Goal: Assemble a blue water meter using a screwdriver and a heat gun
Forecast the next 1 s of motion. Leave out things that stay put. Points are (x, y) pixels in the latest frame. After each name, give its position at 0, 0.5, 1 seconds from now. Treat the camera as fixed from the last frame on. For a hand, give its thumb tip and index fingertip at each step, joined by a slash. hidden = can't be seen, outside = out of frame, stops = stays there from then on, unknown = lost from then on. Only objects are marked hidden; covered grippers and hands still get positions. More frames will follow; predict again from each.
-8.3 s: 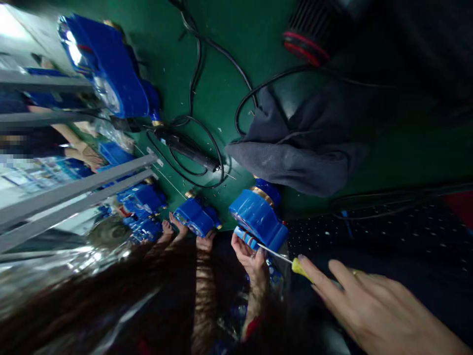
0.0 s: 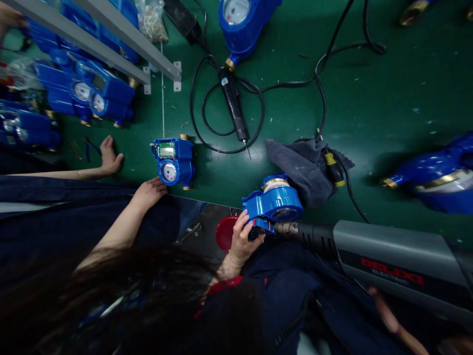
blue water meter with display module: (272, 205) (264, 201) (256, 197)

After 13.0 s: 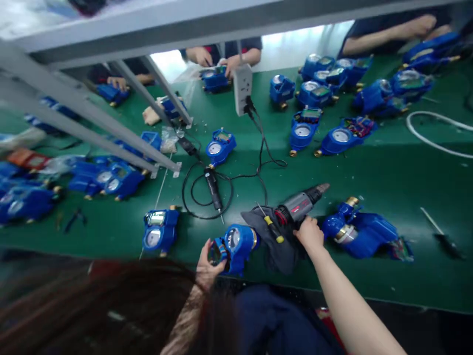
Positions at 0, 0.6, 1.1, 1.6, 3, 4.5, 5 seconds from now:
grey and black Delixi heat gun: (297, 207) (300, 232) (308, 293) (271, 246) (265, 270) (239, 255) (233, 248)
left hand: (226, 259)/(214, 239) (223, 252)/(217, 238) (217, 238)/(219, 231) (222, 241)/(223, 229) (200, 261)/(198, 248) unknown

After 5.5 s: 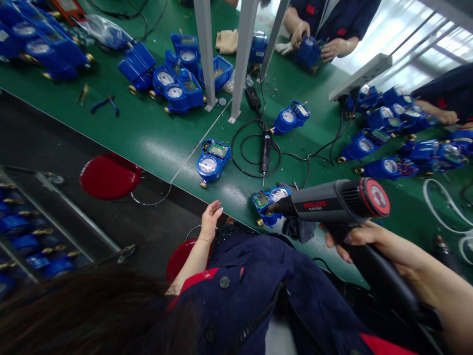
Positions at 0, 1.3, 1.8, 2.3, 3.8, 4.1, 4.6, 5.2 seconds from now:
blue water meter with display module: (270, 204) (270, 204) (270, 204) (270, 204) (270, 215) (269, 215) (269, 215) (274, 216)
yellow and black screwdriver: (301, 199) (301, 199) (301, 199) (301, 199) (291, 246) (294, 242) (284, 237) (295, 225)
grey and black Delixi heat gun: (324, 204) (326, 203) (363, 220) (360, 214) (344, 200) stops
left hand: (223, 209)/(220, 201) (223, 209)/(220, 201) (223, 208)/(219, 200) (245, 210)/(238, 195) (250, 231)/(245, 217) (250, 234)/(243, 216) (250, 236)/(244, 219) (255, 236)/(248, 218)
right hand: (346, 237)/(328, 223) (344, 242)/(323, 227) (367, 252)/(350, 231) (348, 220)/(338, 208) (298, 276)/(292, 254) (304, 265)/(292, 249) (294, 261)/(282, 245) (304, 242)/(291, 232)

